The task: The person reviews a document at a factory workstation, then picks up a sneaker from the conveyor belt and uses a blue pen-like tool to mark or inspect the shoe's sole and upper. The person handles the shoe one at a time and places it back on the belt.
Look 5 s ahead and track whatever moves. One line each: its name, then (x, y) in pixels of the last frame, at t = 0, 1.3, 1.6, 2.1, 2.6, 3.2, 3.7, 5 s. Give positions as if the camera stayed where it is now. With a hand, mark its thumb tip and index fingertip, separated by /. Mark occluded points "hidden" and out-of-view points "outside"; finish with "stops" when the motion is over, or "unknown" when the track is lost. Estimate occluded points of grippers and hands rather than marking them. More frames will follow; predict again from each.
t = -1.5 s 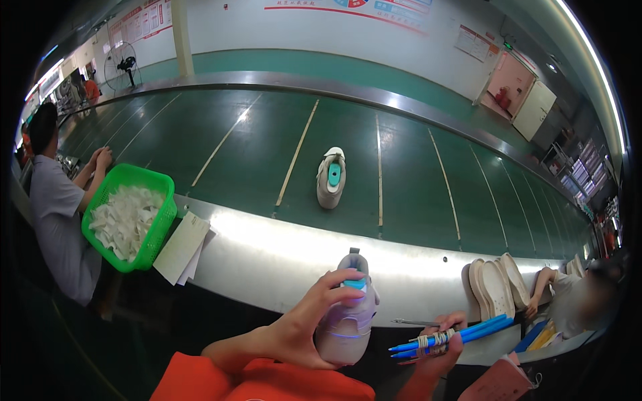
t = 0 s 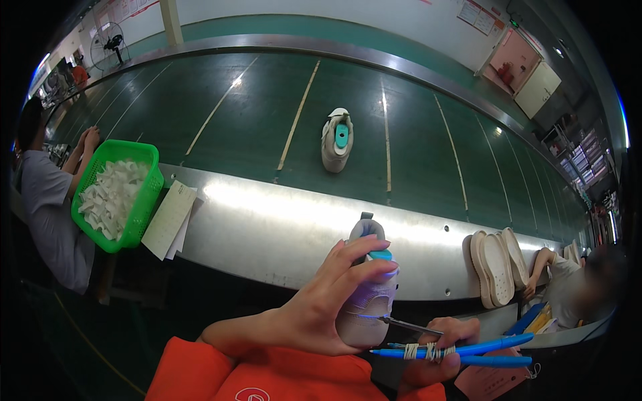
white and black sneaker with teal last: (367, 289) (359, 279) (363, 271) (358, 259) (371, 265) (428, 157) stops
white and black sneaker with teal last: (337, 141) (337, 141) (337, 141) (337, 141) (337, 141) (372, 139) (358, 202) (421, 227)
bundle of blue pens and metal tool: (443, 351) (444, 349) (445, 349) (456, 332) (440, 300) (433, 297) (425, 296) (458, 313)
left hand: (375, 341)/(397, 265) (377, 337)/(399, 262) (377, 327)/(397, 249) (378, 320)/(396, 237) (341, 317)/(362, 328) (367, 164)/(348, 131) (335, 238)/(317, 182) (390, 284)/(399, 249)
right hand: (457, 353)/(449, 340) (454, 357)/(450, 336) (430, 369)/(439, 334) (461, 344)/(460, 314) (453, 290)/(445, 291) (442, 288)/(435, 290) (437, 288)/(427, 289) (452, 303)/(466, 304)

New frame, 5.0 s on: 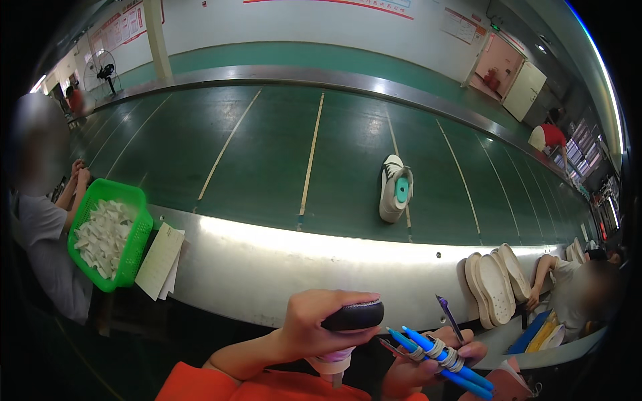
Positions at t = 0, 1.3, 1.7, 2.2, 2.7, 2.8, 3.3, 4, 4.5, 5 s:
white and black sneaker with teal last: (343, 336) (347, 338) (347, 327) (320, 303) (322, 303) (325, 302) (343, 313) (343, 300) (343, 290) (347, 274)
bundle of blue pens and metal tool: (441, 356) (447, 334) (463, 344) (419, 339) (418, 336) (422, 340) (434, 365) (422, 370) (428, 355) (415, 354)
left hand: (371, 328)/(375, 296) (376, 332)/(383, 300) (379, 320)/(379, 288) (332, 253)/(308, 229) (328, 360)/(344, 379) (335, 360)/(347, 364) (360, 353)/(374, 306) unknown
right hand: (431, 350)/(452, 343) (431, 330)/(463, 317) (454, 336)/(475, 322) (433, 330)/(421, 329) (431, 326)/(420, 324) (434, 329)/(424, 327) (448, 361)/(438, 352) (426, 376)/(419, 353) (401, 362)/(408, 336) (377, 345)/(387, 330)

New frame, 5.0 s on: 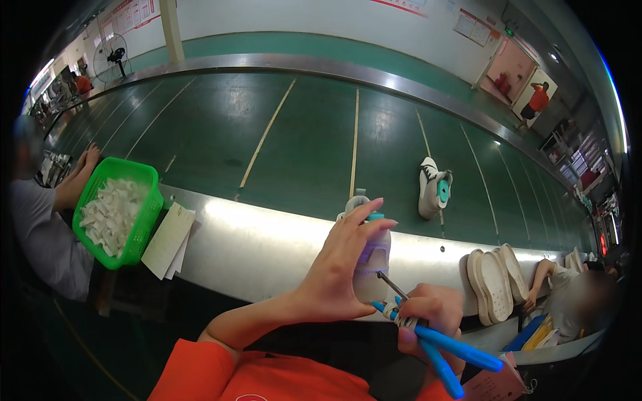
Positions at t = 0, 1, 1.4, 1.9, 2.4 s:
white and black sneaker with teal last: (368, 253) (401, 208) (415, 189) stops
bundle of blue pens and metal tool: (426, 334) (425, 304) (410, 298) (415, 296) (408, 289)
left hand: (386, 300)/(396, 224) (395, 272)/(408, 248) (416, 383)/(438, 384) outside outside
right hand: (391, 324)/(402, 309) (437, 295)/(428, 295) (417, 290)/(411, 290) (423, 288)/(417, 288) (418, 283)/(411, 285)

